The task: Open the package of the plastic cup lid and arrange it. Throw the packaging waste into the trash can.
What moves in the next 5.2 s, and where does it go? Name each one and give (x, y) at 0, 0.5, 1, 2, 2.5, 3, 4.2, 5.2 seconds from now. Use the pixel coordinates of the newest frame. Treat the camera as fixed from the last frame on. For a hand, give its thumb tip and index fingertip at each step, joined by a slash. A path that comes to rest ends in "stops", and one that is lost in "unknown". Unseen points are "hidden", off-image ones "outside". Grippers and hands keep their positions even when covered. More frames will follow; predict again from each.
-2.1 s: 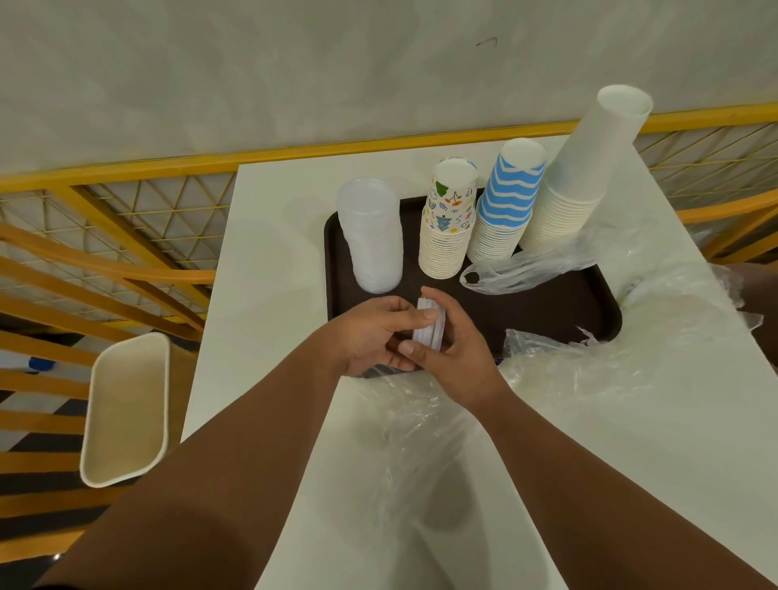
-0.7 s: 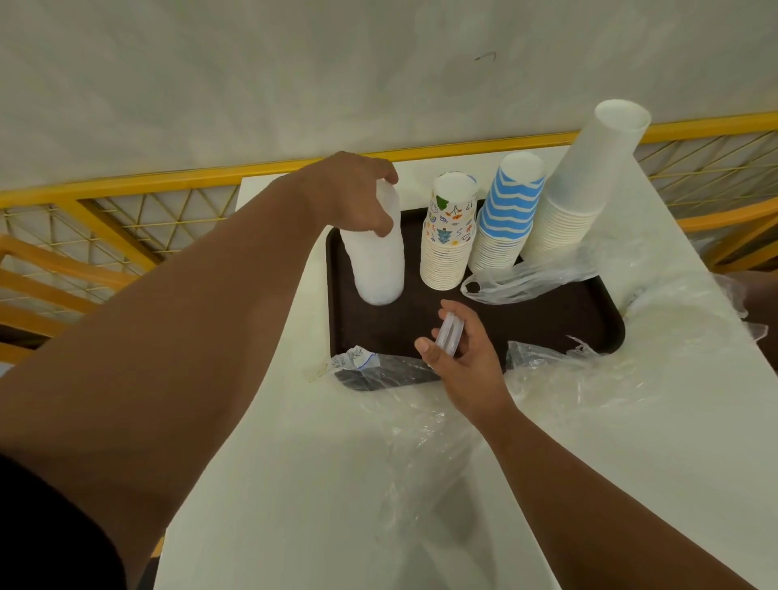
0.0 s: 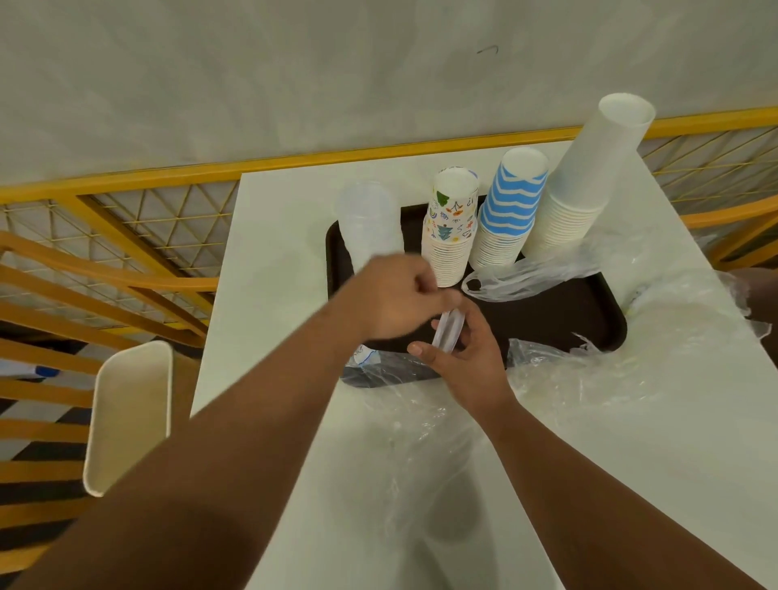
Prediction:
small bunch of translucent cup lids: (449, 330) (444, 334) (409, 272) (381, 198) hidden hidden hidden hidden
clear plastic wrapper with printed label: (423, 432) (423, 432) (423, 432) (418, 429) (421, 437) (438, 470) hidden hidden
left hand: (464, 294)/(436, 298) (456, 328)/(450, 338) (434, 284)/(409, 246) (393, 221)/(379, 186) (418, 255)/(398, 228) (454, 429)/(441, 383) (506, 479)/(512, 461) (564, 395)/(617, 435)
right hand: (406, 345)/(439, 292) (406, 357)/(439, 291) (393, 379)/(420, 310) (401, 373)/(402, 354) (411, 370)/(414, 350) (477, 375)/(468, 356) (631, 436)/(641, 443) (673, 463)/(637, 425)

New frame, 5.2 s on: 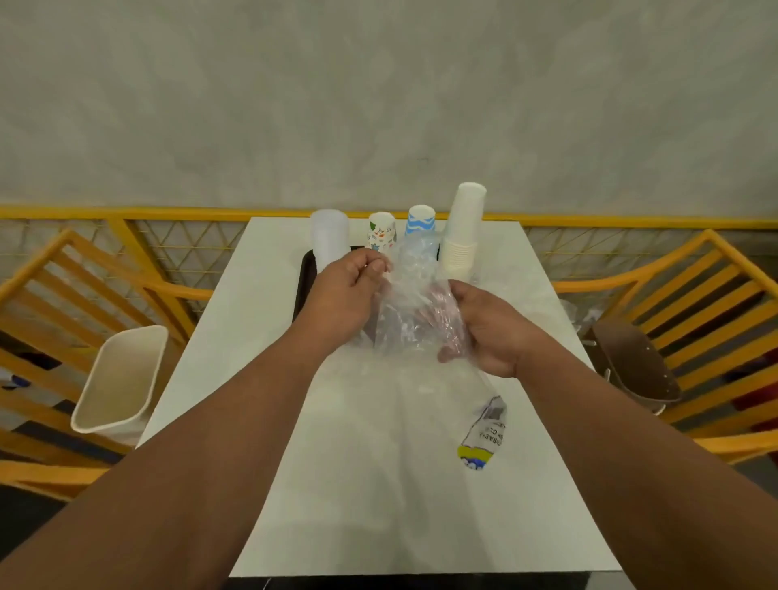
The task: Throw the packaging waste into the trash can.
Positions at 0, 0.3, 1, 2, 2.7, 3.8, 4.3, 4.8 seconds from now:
clear plastic wrapper with printed label: (419, 322) (418, 320) (405, 324) (413, 315) (391, 478) (423, 462) (399, 453) (412, 448)
left hand: (377, 260)/(392, 271) (376, 249)/(388, 254) (377, 251)/(389, 257) (403, 273)/(412, 277) (345, 519)/(350, 518) (369, 484)/(372, 484) (376, 450)/(374, 448) (385, 461)/(390, 447)
right hand: (428, 303)/(416, 288) (419, 291)/(411, 284) (411, 286)/(403, 282) (424, 298)/(425, 286) (410, 521)/(395, 503) (497, 460)/(506, 476) (418, 457)/(414, 456) (429, 443)/(452, 454)

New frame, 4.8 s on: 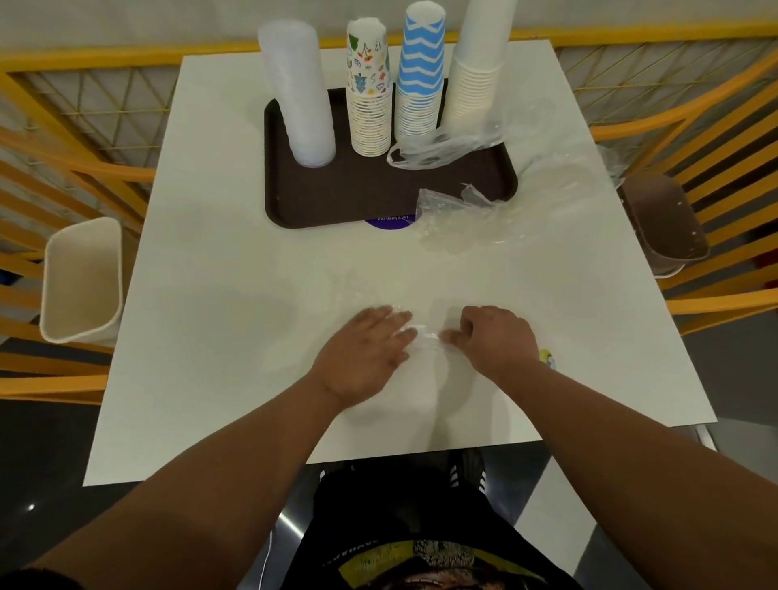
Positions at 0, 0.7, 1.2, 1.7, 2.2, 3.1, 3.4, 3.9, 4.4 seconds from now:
clear plastic wrapper with printed label: (425, 333) (418, 332) (394, 341) (423, 332) (418, 335) (479, 314) (494, 336) (493, 311) (496, 311)
left hand: (398, 349)/(401, 333) (386, 354)/(405, 324) (361, 339)/(372, 336) (378, 365)/(388, 336) (379, 364)/(389, 339) (489, 313)/(500, 270) (458, 343)/(462, 323) (463, 337)/(468, 326) (470, 339)/(478, 318)
right hand: (444, 326)/(470, 336) (434, 358)/(428, 336) (408, 343)/(410, 343) (446, 313)/(454, 320) (415, 354)/(417, 314) (428, 381)/(441, 336) (436, 389)/(442, 342) (499, 343)/(502, 313) (491, 351)/(497, 308)

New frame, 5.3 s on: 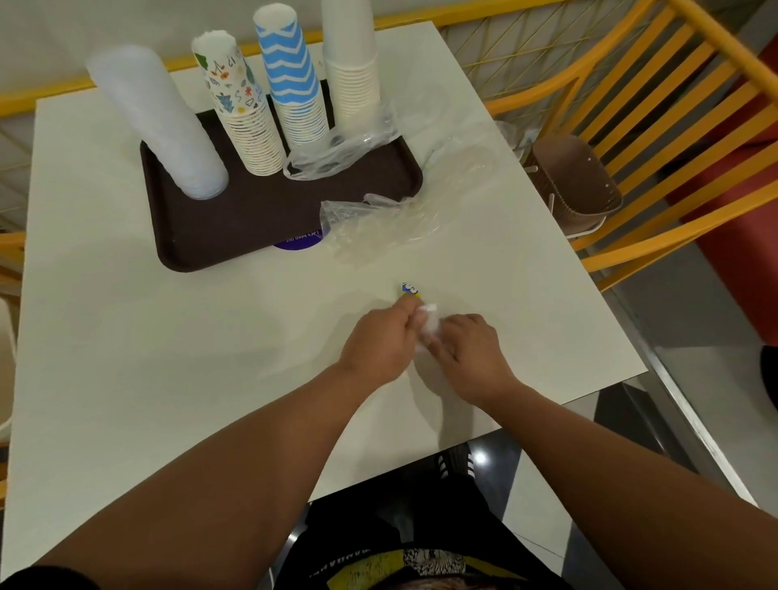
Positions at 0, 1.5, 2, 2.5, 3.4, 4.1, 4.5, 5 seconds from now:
clear plastic wrapper with printed label: (424, 315) (9, 313) outside (83, 351) (95, 345) hidden hidden hidden
left hand: (423, 309)/(419, 309) (13, 327)/(23, 318) outside (60, 351)/(56, 357) (89, 342)/(95, 345) outside (128, 210)/(124, 238) (372, 188)/(362, 181)
right hand: (425, 331)/(438, 350) outside/(5, 288) outside (8, 308)/(15, 309) (13, 311)/(14, 307) outside (132, 198)/(131, 204) (442, 225)/(438, 232)

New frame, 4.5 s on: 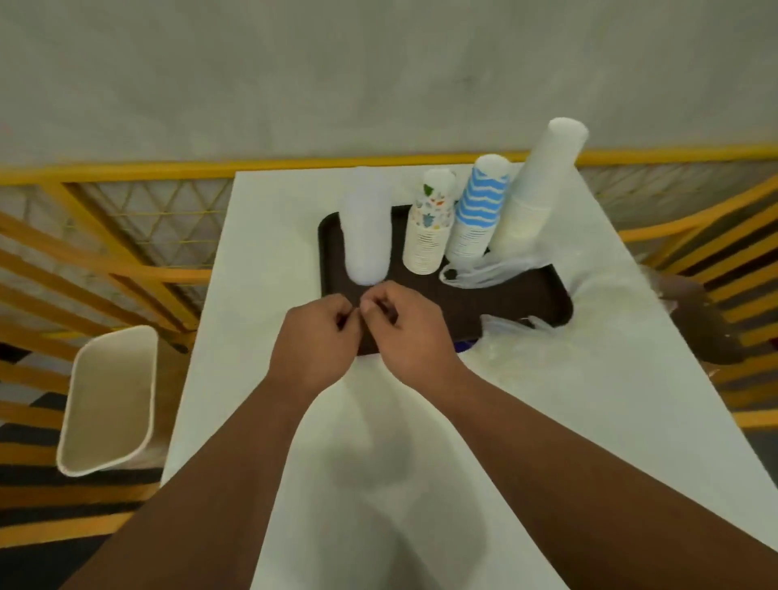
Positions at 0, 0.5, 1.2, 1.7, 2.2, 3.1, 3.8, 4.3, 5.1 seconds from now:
plain clear plastic sleeve: (501, 270) (501, 270) (560, 254) (551, 307) (487, 421) (503, 442) (470, 447) (502, 440) (518, 439)
left hand: (353, 310)/(347, 336) (548, 321)/(534, 310) (549, 270)/(537, 274) (581, 271)/(542, 190) (467, 466)/(476, 428) (439, 485)/(453, 438) (417, 461)/(416, 441) (457, 476)/(466, 437) (459, 479)/(469, 437)
right hand: (368, 305)/(362, 307) (619, 374)/(616, 381) (633, 298)/(616, 307) (544, 313)/(548, 289) (520, 451)/(506, 425) (563, 468)/(590, 426) (532, 434)/(545, 450) (558, 411)/(570, 417) (606, 442)/(592, 433)

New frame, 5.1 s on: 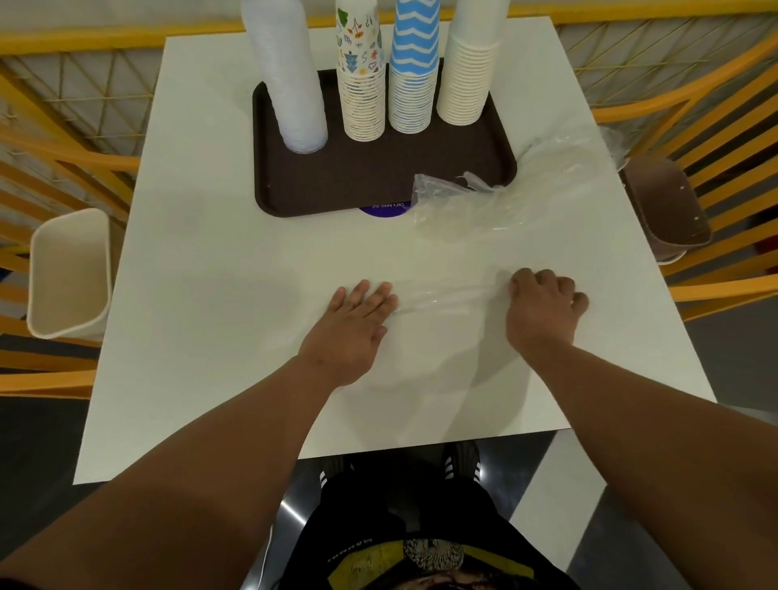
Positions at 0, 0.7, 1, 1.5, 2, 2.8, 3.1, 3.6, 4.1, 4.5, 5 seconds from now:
plain clear plastic sleeve: (447, 296) (400, 300) (400, 305) (440, 307) (423, 304) (401, 318) (448, 292) (469, 294) (465, 299) (470, 297) (472, 286)
left hand: (381, 322)/(394, 288) (355, 337)/(358, 318) (336, 319)/(357, 314) (386, 330)/(399, 297) (386, 330)/(401, 296) (357, 325)/(374, 316) (425, 286)/(428, 270) (443, 299)/(440, 308) (429, 328)/(453, 304) (456, 305)/(454, 305) (464, 281)/(448, 291)
right hand: (527, 292)/(518, 287) (416, 330)/(416, 303) (450, 311)/(443, 313) (497, 280)/(504, 283) (443, 326)/(447, 285) (406, 341)/(418, 324) (448, 308)/(445, 318) (471, 322)/(480, 290) (459, 333)/(456, 334) (473, 311)/(476, 318) (479, 288)/(496, 288)

